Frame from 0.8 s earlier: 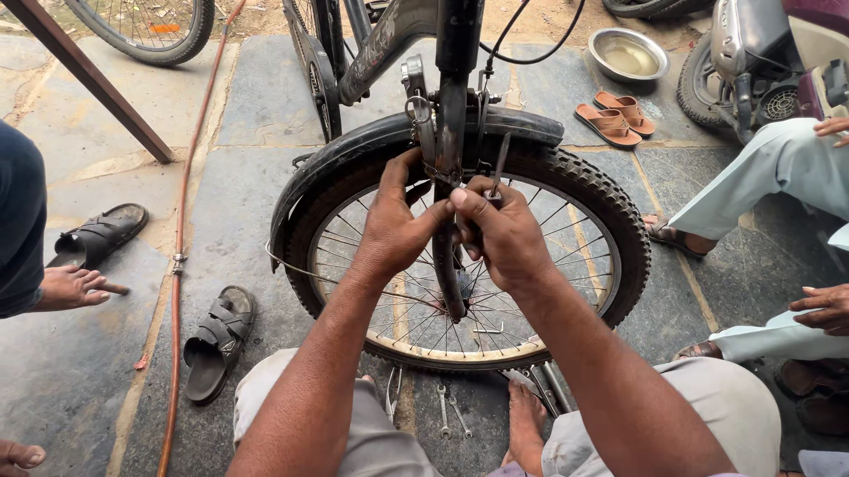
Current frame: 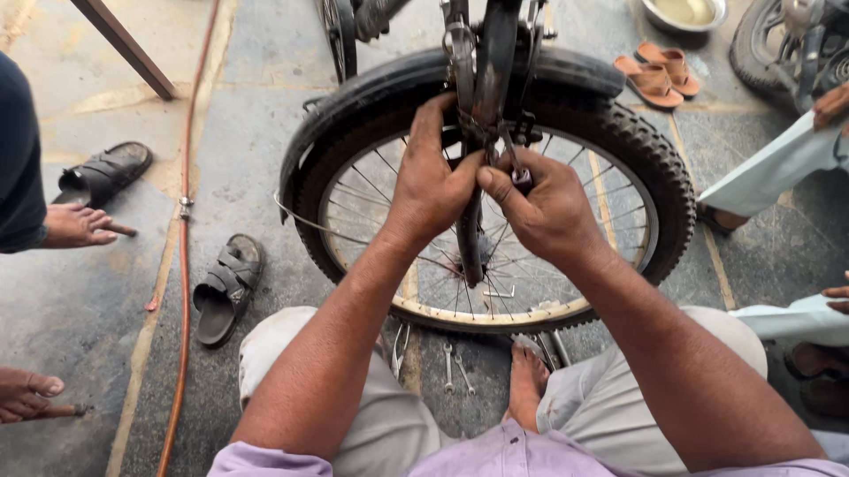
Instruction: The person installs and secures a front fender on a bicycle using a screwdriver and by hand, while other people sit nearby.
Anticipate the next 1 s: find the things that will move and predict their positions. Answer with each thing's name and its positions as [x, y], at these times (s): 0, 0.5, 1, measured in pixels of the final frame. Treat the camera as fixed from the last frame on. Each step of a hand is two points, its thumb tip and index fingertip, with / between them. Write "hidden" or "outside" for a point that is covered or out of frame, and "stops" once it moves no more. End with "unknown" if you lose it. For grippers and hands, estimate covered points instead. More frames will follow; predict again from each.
screwdriver: [516, 164] [494, 379] hidden
left hand: [481, 156]/[455, 98] [473, 155]/[465, 153] [480, 165]/[446, 92]
right hand: [481, 173]/[490, 182] [517, 382]/[509, 376] [412, 375]/[402, 362]

